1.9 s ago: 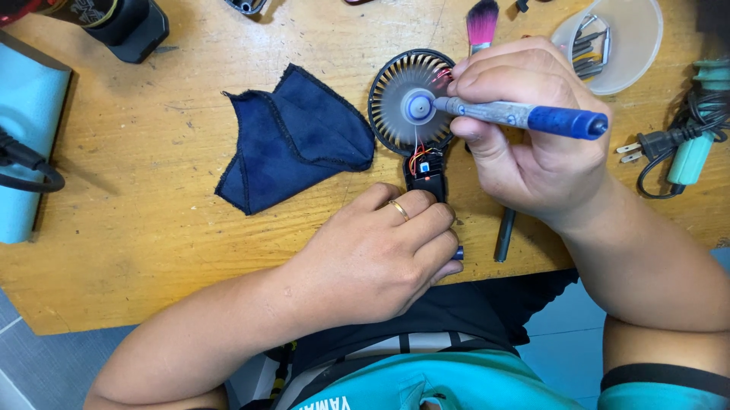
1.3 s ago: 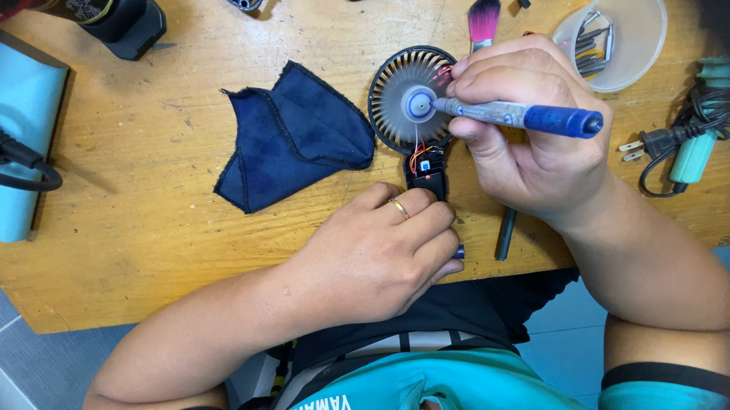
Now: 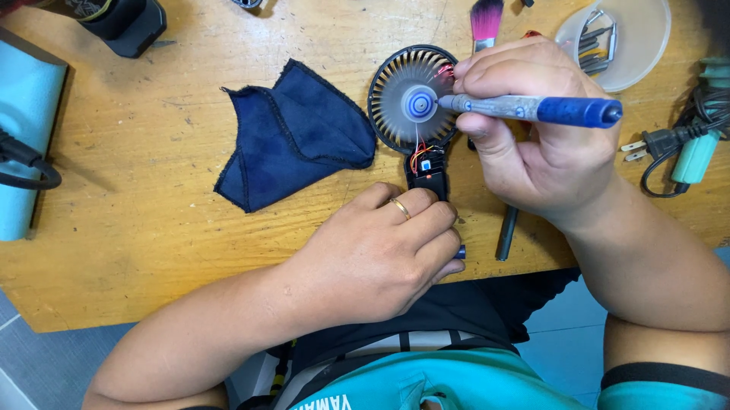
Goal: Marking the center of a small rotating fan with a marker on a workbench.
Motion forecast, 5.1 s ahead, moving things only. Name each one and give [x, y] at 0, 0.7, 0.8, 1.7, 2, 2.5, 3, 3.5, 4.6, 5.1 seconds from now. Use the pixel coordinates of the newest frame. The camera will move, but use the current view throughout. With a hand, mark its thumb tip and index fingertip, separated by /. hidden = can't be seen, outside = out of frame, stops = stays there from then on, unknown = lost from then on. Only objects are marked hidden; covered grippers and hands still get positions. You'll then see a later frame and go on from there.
right hand: [451, 110]/[474, 85] [445, 111]/[467, 87] [445, 113]/[466, 88] [450, 113]/[471, 85] [454, 109]/[474, 88] [448, 110]/[469, 88] [445, 110]/[465, 88] [452, 113]/[474, 88] [439, 121]/[458, 95] [440, 123]/[460, 93]

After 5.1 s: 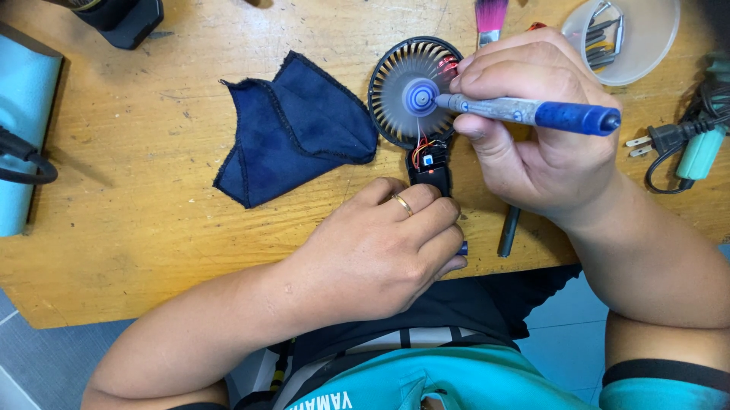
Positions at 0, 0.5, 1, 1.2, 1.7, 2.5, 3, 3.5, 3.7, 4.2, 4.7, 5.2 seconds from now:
blue and grey marker: [525, 112] [651, 106] [600, 137] [571, 171] [592, 80] [601, 210] [615, 130] [589, 121] [581, 123] [571, 128] [567, 126] [564, 127]
small black handheld fan: [421, 118] [425, 130] [425, 130] [425, 130] [425, 130] [425, 130] [427, 138] [427, 135] stops
blue marker cap: [463, 248] [429, 198] [433, 204] [445, 215] [505, 205] [460, 250] [478, 273] [465, 256] [465, 254] stops
left hand: [460, 258]/[448, 234] [437, 208]/[432, 186] [438, 218]/[445, 185] [446, 230]/[455, 196] [421, 196]/[416, 119] [457, 266]/[455, 261] [457, 281]/[467, 249] [454, 265]/[449, 242] [445, 263]/[450, 239] stops
right hand: [445, 117]/[465, 87] [583, 146]/[604, 97] [515, 177]/[531, 137] [472, 213]/[487, 185] [555, 140]/[526, 114] [507, 272]/[485, 239] [507, 132]/[541, 96] [478, 134]/[500, 101] [470, 134]/[494, 104] [460, 129]/[484, 105] [460, 126]/[481, 105] [458, 126]/[479, 108]

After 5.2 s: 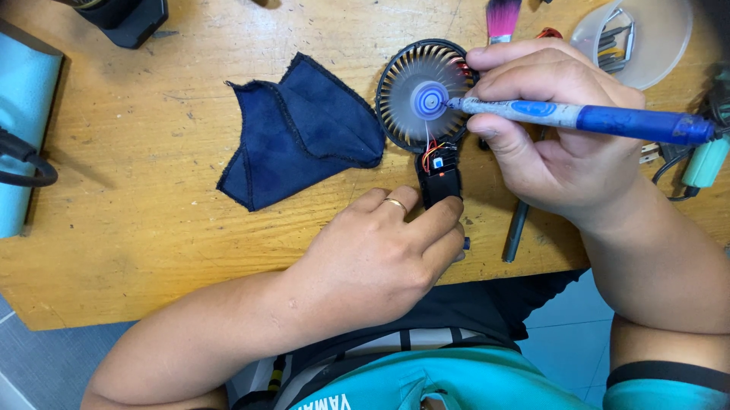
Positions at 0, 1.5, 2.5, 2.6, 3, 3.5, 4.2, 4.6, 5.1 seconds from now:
blue and grey marker: [573, 117] [580, 112] [570, 115] [569, 116] [568, 116] [588, 105] [575, 112] [574, 113] [583, 108]
right hand: [464, 115]/[486, 97] [470, 111]/[493, 92] [463, 113]/[485, 95] [462, 115]/[484, 97] [461, 114]/[483, 95] [476, 109]/[501, 89] [465, 111]/[486, 101] [466, 111]/[487, 101] [474, 109]/[496, 95]

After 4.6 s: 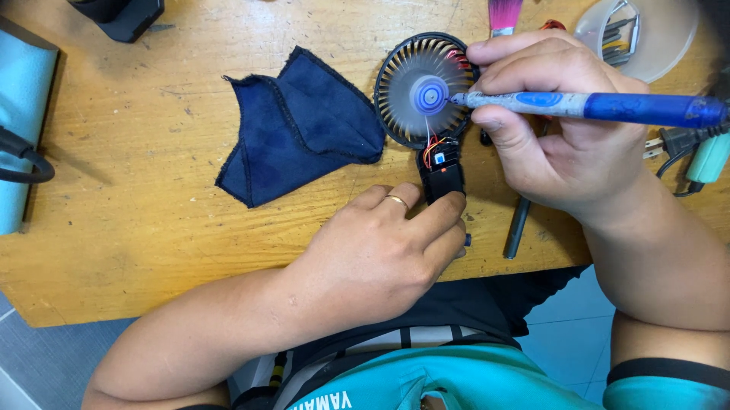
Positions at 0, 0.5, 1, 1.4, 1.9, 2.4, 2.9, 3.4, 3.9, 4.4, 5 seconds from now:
blue and grey marker: [582, 106] [591, 101] [586, 102] [585, 103] [584, 104] [600, 95] [568, 122] [566, 120] [571, 115] [567, 118] [565, 117]
right hand: [470, 104]/[492, 94] [479, 102]/[501, 88] [476, 101]/[492, 94] [475, 100]/[493, 95] [474, 103]/[493, 92] [484, 99]/[508, 78] [455, 119]/[473, 97] stops

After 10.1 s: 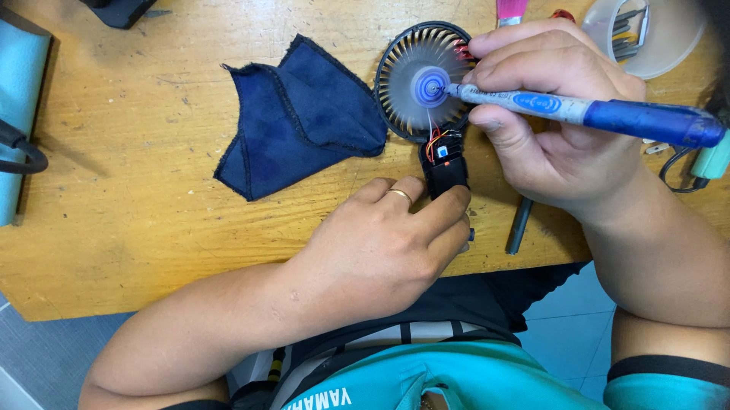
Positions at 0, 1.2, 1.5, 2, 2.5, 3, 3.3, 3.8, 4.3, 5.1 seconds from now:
blue and grey marker: [579, 112] [578, 113] [578, 113] [580, 113] [607, 87] [610, 93] [629, 78] [637, 45] [629, 121] [472, 164]
small black handheld fan: [431, 107] [430, 107] [430, 107] [431, 108] [431, 108] [426, 112] [425, 110] [436, 104] [438, 80] [435, 77]
blue marker cap: [472, 235] [472, 234] [472, 234] [472, 234] [470, 236] [468, 237] [468, 236] [466, 235] [462, 214] [458, 214]
left hand: [446, 244]/[457, 221] [446, 244]/[458, 221] [446, 244]/[456, 221] [445, 244]/[457, 221] [443, 246]/[457, 219] [445, 247]/[455, 219] [440, 245]/[453, 220] [435, 245]/[447, 221] [436, 229]/[447, 193] [435, 229]/[446, 184]
right hand: [462, 105]/[486, 80] [460, 107]/[481, 82] [460, 108]/[481, 82] [462, 107]/[484, 82] [490, 82]/[516, 56] [494, 88]/[512, 66] [514, 74]/[541, 53] [530, 66]/[559, 37] [546, 95]/[574, 58] [450, 162]/[447, 137]

